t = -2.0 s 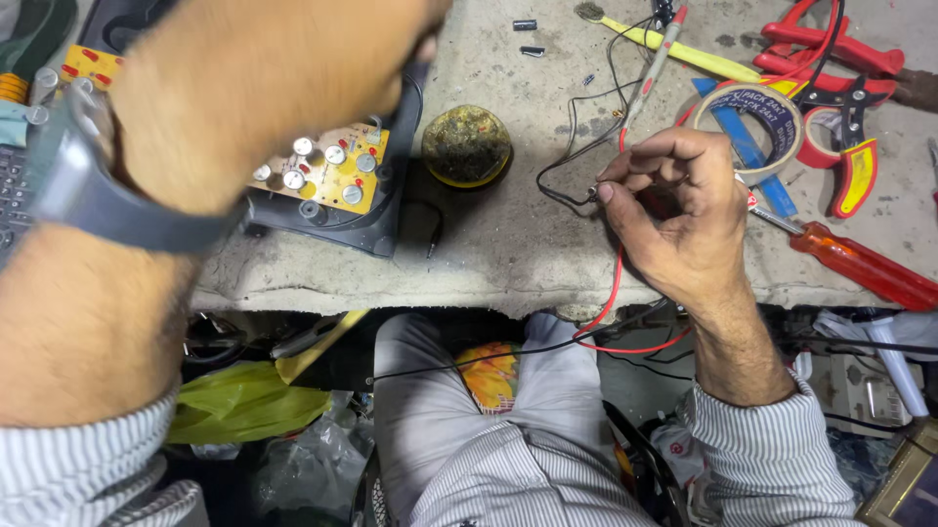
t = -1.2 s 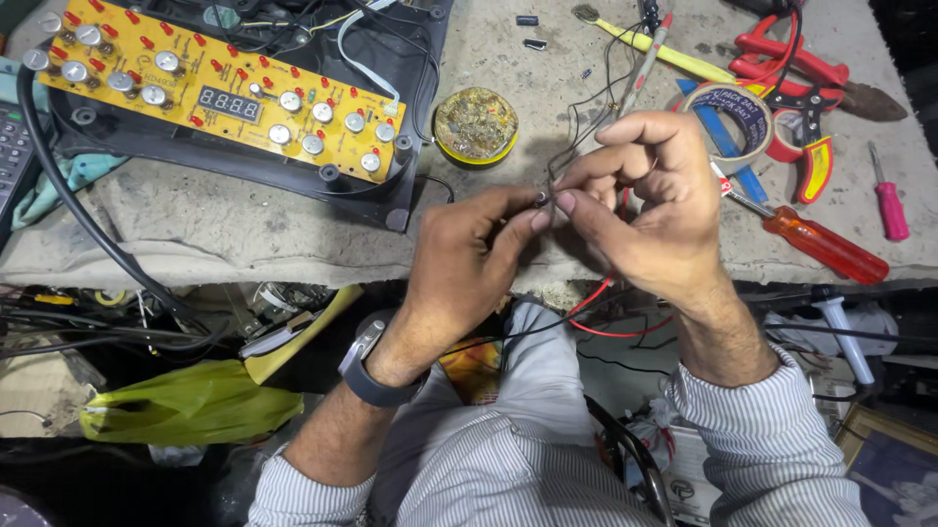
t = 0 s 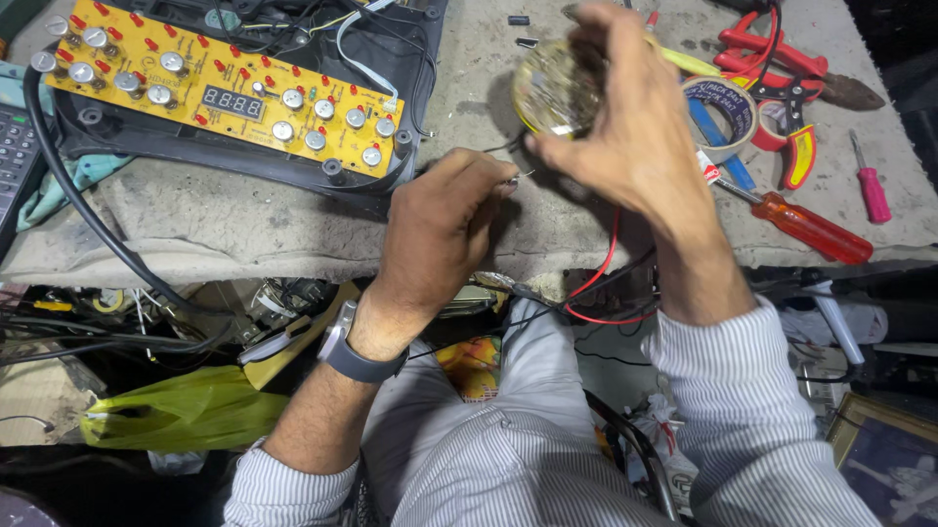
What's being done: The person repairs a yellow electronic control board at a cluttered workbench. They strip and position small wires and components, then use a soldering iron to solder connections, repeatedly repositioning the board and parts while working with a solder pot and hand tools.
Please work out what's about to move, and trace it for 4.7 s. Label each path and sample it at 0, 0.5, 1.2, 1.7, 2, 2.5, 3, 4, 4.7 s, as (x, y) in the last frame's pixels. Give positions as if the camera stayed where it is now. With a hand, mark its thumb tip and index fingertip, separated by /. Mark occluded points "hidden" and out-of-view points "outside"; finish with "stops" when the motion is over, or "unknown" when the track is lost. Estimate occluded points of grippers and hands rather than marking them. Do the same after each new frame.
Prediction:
thin black wires with small component: (506, 146) (531, 115) (537, 128) (543, 132) (550, 130) (549, 125) (550, 123) (546, 118) (548, 116)
round yellow solder flux tin: (558, 89) (557, 202) stops
soldering iron with light blue handle: (838, 325) (838, 325) (823, 311) (841, 268) (855, 232) (701, 215) (685, 213) (690, 210) (713, 206)
left hand: (503, 197)/(509, 172) (503, 205)/(534, 181) (510, 177)/(527, 163) (505, 183)/(521, 172) (506, 184)/(521, 172) (503, 188)/(522, 169) (512, 184)/(523, 169) (507, 185)/(523, 166) (502, 179)/(513, 165)
right hand: (531, 143)/(584, 28) (642, 390)/(674, 304) (878, 325)/(821, 302) (846, 451)/(827, 428) (846, 277)/(843, 251) (695, 223)/(704, 196) (679, 222)/(692, 194) (682, 220)/(696, 191) (730, 221)/(728, 192)

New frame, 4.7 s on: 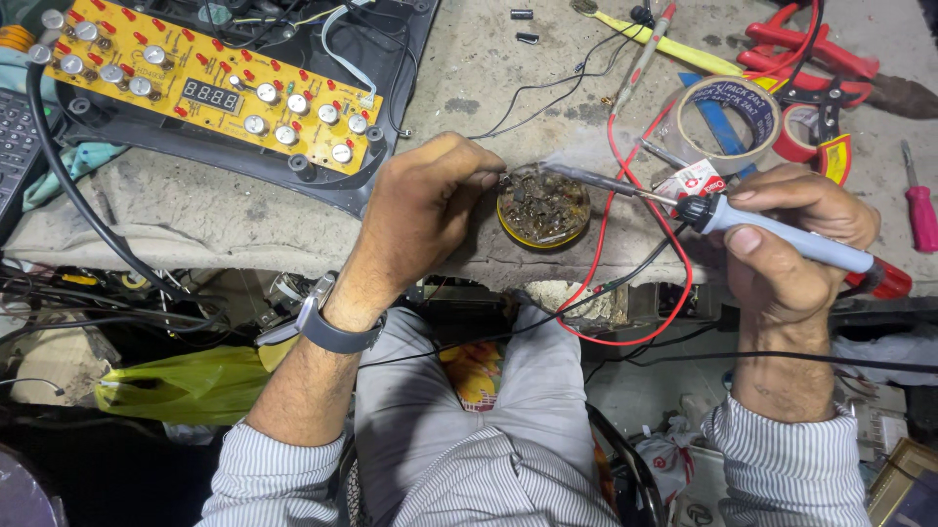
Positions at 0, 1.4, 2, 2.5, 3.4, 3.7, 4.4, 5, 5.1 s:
soldering iron with light blue handle: (728, 218) (721, 207) (707, 208) (706, 206) (722, 207) (729, 205) (726, 203) (731, 203) (745, 200)
left hand: (485, 181)/(495, 166) (498, 169)/(503, 155) (498, 178)/(503, 163) (501, 168)/(502, 157) (503, 166)/(502, 154) (501, 160)/(497, 150) stops
right hand: (748, 236)/(748, 202) (737, 220)/(735, 205) (717, 218)/(723, 201) (718, 215)/(723, 198) (740, 220)/(737, 200) (745, 216)/(743, 200) (739, 219)/(739, 200) (746, 216)/(746, 200) (768, 211)/(764, 193)

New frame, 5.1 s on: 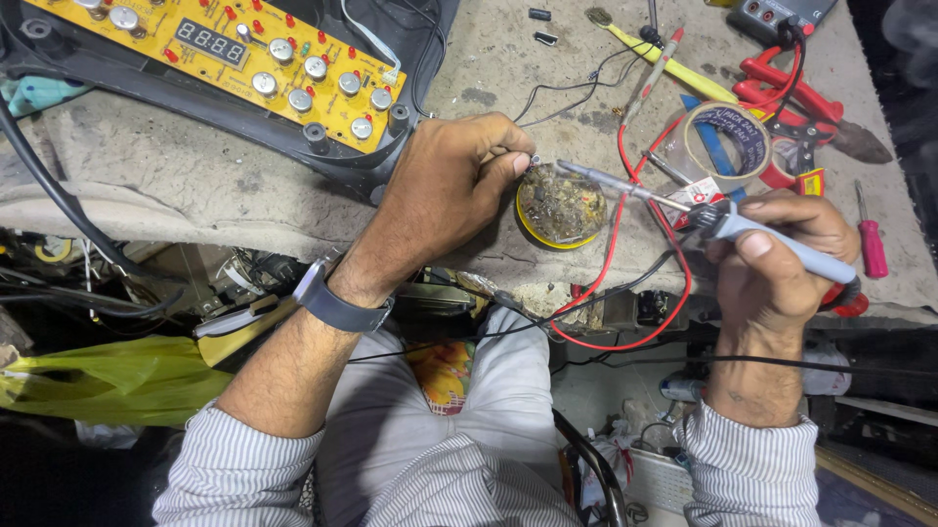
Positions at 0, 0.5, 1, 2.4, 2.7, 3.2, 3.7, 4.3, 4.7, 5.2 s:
thin black wires with small component: (563, 107) (567, 104) (555, 102) (546, 104) (546, 104) (546, 104) (545, 105) (547, 105) (555, 105) (537, 135)
soldering iron with light blue handle: (737, 225) (755, 196) (726, 201) (717, 203) (717, 203) (717, 203) (718, 203) (732, 204) (756, 202) (747, 201)
left hand: (525, 160)/(522, 152) (517, 153)/(520, 150) (515, 155)/(517, 150) (516, 154)/(516, 151) (515, 157)/(515, 151) (514, 153)/(514, 150) (516, 155)/(515, 150) (515, 156)/(514, 150) (510, 145)/(513, 138) (450, 233)/(451, 216)
right hand: (759, 236)/(753, 220) (805, 194)/(774, 194) (755, 201)/(750, 217) (744, 211)/(739, 216) (742, 214)/(737, 216) (740, 209)/(736, 215) (742, 212)/(735, 214) (756, 214)/(753, 217) (780, 216)/(773, 216) (772, 230)/(774, 197)

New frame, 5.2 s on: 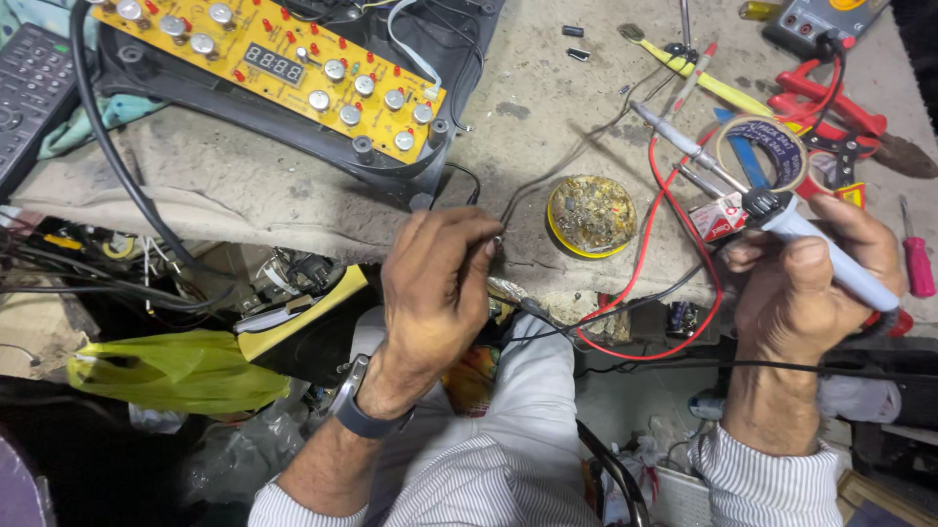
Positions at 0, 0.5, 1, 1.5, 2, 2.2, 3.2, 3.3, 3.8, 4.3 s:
thin black wires with small component: (575, 151) (566, 128) (546, 100) (552, 92) (544, 86) (541, 87) (535, 93) stops
soldering iron with light blue handle: (784, 220) (694, 161) (679, 157) (688, 165) (654, 190) (650, 187) (643, 187) stops
left hand: (487, 241)/(489, 225) (476, 185)/(470, 164) (481, 170)/(463, 180) (478, 161)/(463, 181) (479, 160)/(465, 176) (478, 159)/(464, 177) (473, 172)/(465, 172) (471, 171)/(463, 171) (476, 173)/(464, 181) (476, 174)/(468, 178)
right hand: (810, 249)/(813, 217) (704, 199)/(711, 151) (690, 191)/(693, 150) (700, 185)/(708, 173) (662, 204)/(671, 190) (660, 203)/(666, 189) (653, 202)/(660, 188) stops

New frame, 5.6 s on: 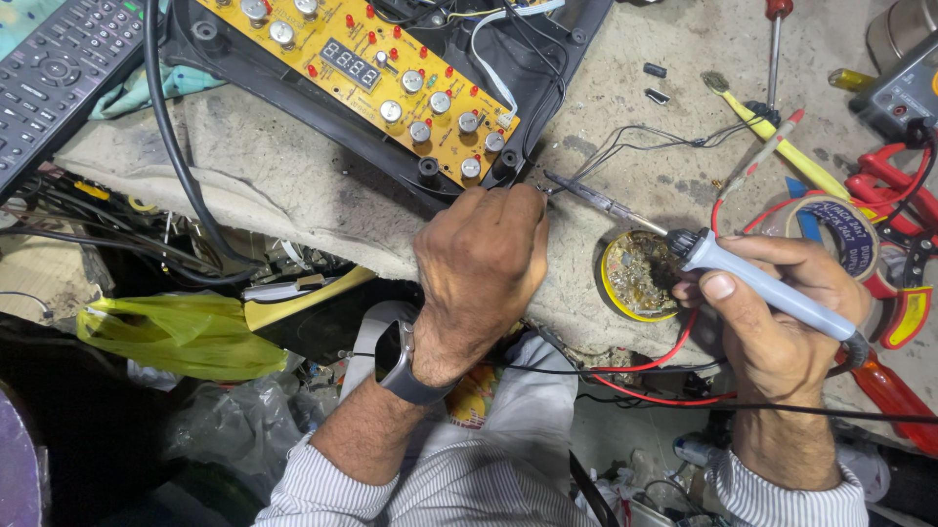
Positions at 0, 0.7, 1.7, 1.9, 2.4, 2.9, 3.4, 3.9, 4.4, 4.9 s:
thin black wires with small component: (619, 143) (617, 144) (622, 143) (625, 143) (626, 145) (631, 151) (613, 175) (523, 215) (515, 203) (515, 201)
soldering iron with light blue handle: (708, 253) (715, 253) (719, 255) (718, 255) (730, 253) (725, 253) (732, 232) (587, 115) (575, 110) (586, 106)
left hand: (537, 212)/(527, 215) (533, 211)/(526, 215) (538, 207)/(523, 219) (539, 207)/(524, 219) (533, 204)/(524, 209) (526, 214)/(524, 212) (500, 221)/(495, 224) (492, 236)/(488, 228) (487, 231)/(482, 233) (487, 228)/(481, 229)
right hand: (720, 273)/(723, 254) (727, 275)/(731, 257) (731, 278)/(734, 260) (732, 276)/(731, 261) (746, 277)/(749, 258) (742, 286)/(750, 250) (703, 276)/(718, 237) (550, 193)/(571, 118) (542, 199)/(569, 115) (548, 191)/(589, 106)

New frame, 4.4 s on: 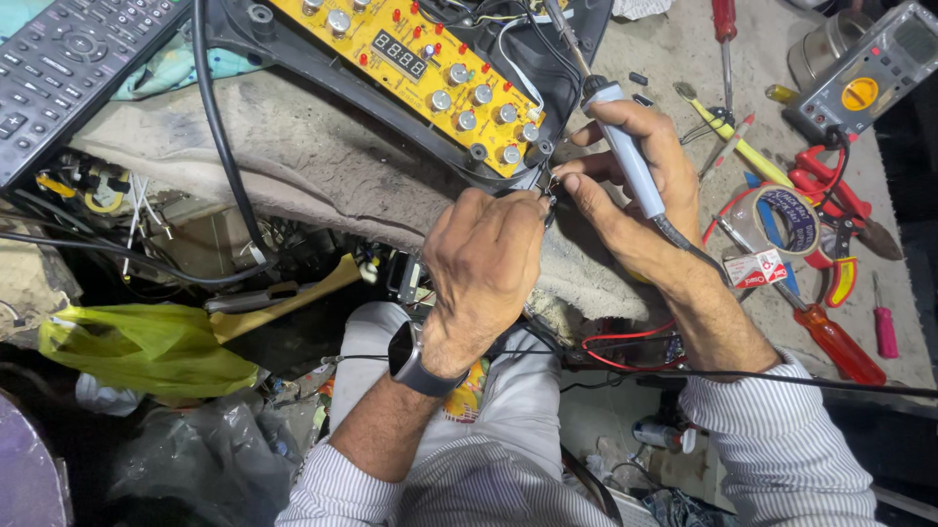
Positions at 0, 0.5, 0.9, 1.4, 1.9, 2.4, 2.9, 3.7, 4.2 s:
soldering iron with light blue handle: (608, 107) (617, 104) (614, 104) (614, 104) (609, 102) (613, 102) (617, 104) (613, 104) (643, 104)
left hand: (536, 213)/(535, 213) (534, 210)/(533, 210) (534, 212)/(533, 212) (532, 213)/(535, 211) (538, 213)/(537, 201) (540, 213)/(545, 192) (532, 211)/(531, 187) stops
right hand: (573, 185)/(604, 111) (578, 178)/(619, 104) (577, 176)/(616, 103) (579, 173)/(617, 109) (569, 186)/(612, 104) (567, 190)/(616, 100) (566, 190)/(620, 102) (576, 182)/(618, 110) (591, 172)/(645, 113)

